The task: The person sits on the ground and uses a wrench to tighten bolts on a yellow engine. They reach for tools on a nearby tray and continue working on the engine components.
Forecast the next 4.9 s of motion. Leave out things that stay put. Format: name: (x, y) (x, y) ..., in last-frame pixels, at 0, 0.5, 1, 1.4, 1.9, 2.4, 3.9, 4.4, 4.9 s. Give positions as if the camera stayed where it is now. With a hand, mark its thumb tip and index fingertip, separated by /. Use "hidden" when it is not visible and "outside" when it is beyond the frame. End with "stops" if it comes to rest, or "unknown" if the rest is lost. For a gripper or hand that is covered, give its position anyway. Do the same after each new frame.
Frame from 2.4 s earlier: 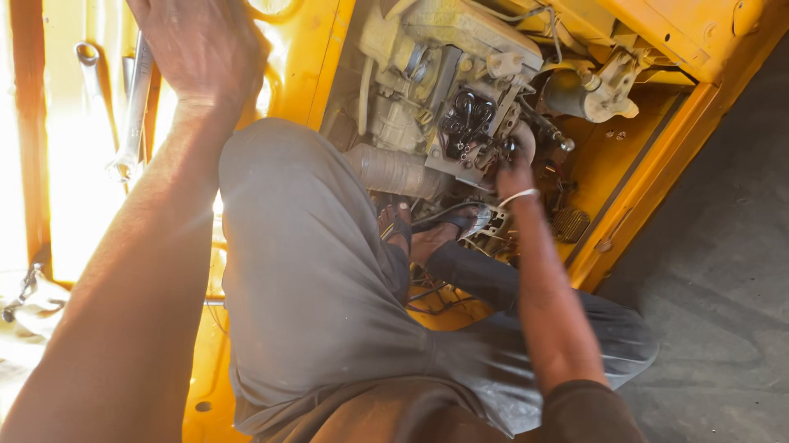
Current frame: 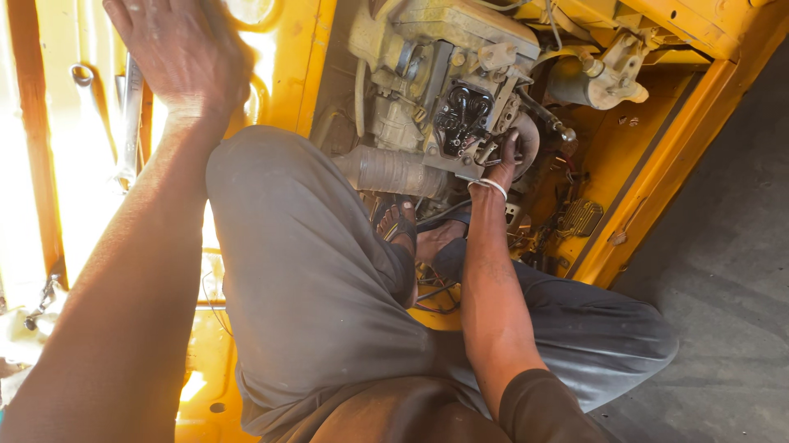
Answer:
small silver open-end wrench: hidden hidden hidden hidden hidden hidden hidden (560, 101) (561, 31)

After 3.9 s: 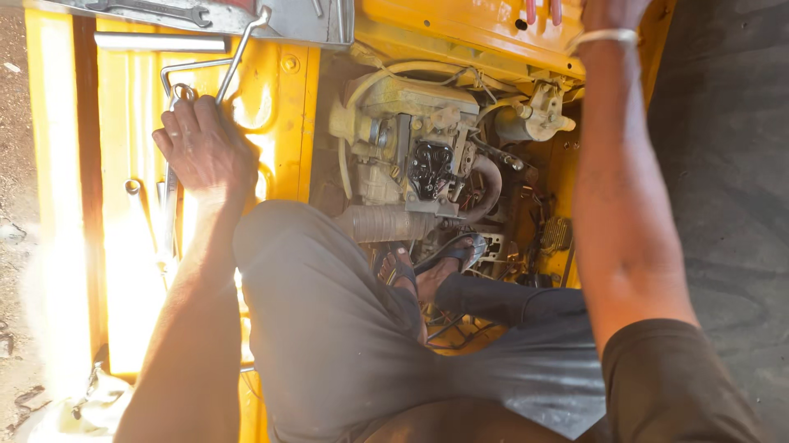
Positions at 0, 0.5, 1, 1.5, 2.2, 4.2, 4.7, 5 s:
small silver open-end wrench: hidden (510, 140) (495, 90) (489, 207) (528, 160) hidden hidden hidden
dirty beige rag: (99, 406) (99, 406) (99, 406) (99, 406) (99, 406) (99, 406) (99, 406) (153, 406)
left hand: (223, 113)/(217, 114) (226, 116)/(222, 112) (225, 123)/(227, 117) (223, 95)/(219, 94) (219, 110)/(197, 84) (189, 109)/(175, 94) (124, 232)/(85, 217) (178, 420)/(121, 427)

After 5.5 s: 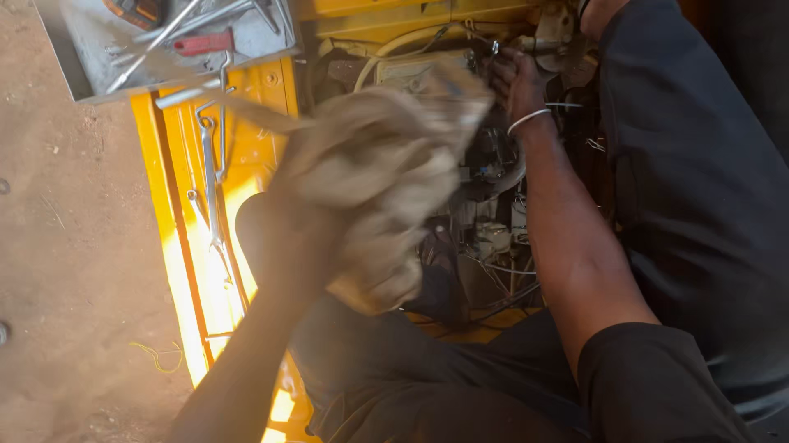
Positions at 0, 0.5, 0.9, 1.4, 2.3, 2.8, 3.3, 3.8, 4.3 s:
dirty beige rag: (382, 178) (524, 83) (529, 85) (480, 35) (487, 69) (495, 68) (512, 77) (523, 106) (517, 96)
left hand: (335, 192)/(283, 139) (533, 59)/(489, 24) (527, 50)/(494, 27) (514, 55)/(504, 51) (289, 118)/(289, 113) (343, 139)/(335, 123) (349, 132)/(337, 116) stops
right hand: (515, 43)/(503, 36) (521, 59)/(517, 46) (543, 59)/(560, 34) (490, 12)/(480, 5) (507, 8)/(518, 12) (511, 11)/(509, 28) (545, 32)/(532, 36) (532, 66)/(538, 58) (534, 71)/(543, 52)

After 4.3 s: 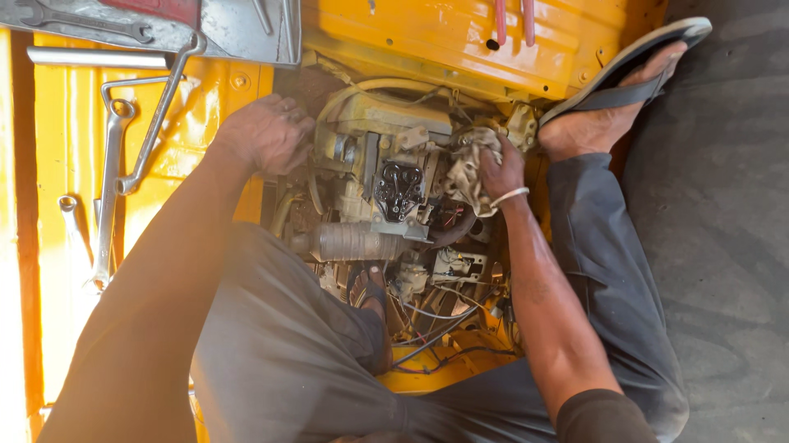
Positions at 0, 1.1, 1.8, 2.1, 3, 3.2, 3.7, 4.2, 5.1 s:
dirty beige rag: (472, 166) hidden hidden (601, 19) stops

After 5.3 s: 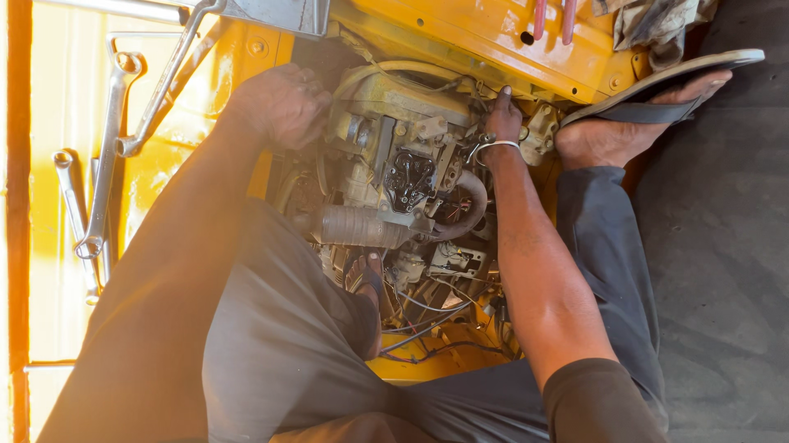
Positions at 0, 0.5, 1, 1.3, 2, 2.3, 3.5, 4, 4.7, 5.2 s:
small silver open-end wrench: hidden hidden hidden hidden (510, 136) (490, 131) (491, 133) (487, 133) (501, 141) (512, 148)
right hand: (511, 82)/(496, 105) (513, 90)/(493, 109) (514, 100)/(492, 106) (511, 123)/(497, 122) (501, 129)/(497, 143) (489, 126)/(482, 142) (483, 140)/(477, 142) (481, 139)/(475, 143) (517, 121)/(508, 135) (500, 141)/(502, 145)

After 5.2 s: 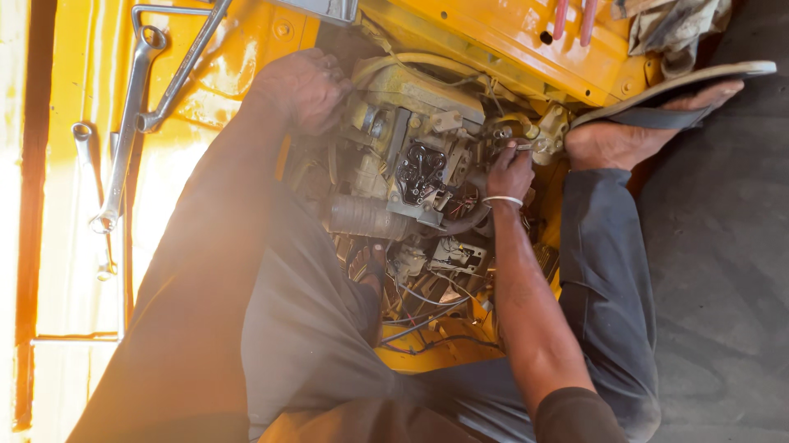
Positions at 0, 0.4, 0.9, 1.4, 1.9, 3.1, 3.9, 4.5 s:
small silver open-end wrench: (519, 146) (497, 129) (496, 128) (496, 130) (510, 152) (501, 136) (514, 164) (506, 138)
right hand: (508, 140)/(509, 144) (486, 138)/(478, 144) (488, 136)/(481, 144) (489, 128)/(486, 135) (515, 138)/(501, 139) (500, 127)/(491, 138) (511, 162)/(506, 161) (500, 136)/(490, 141)

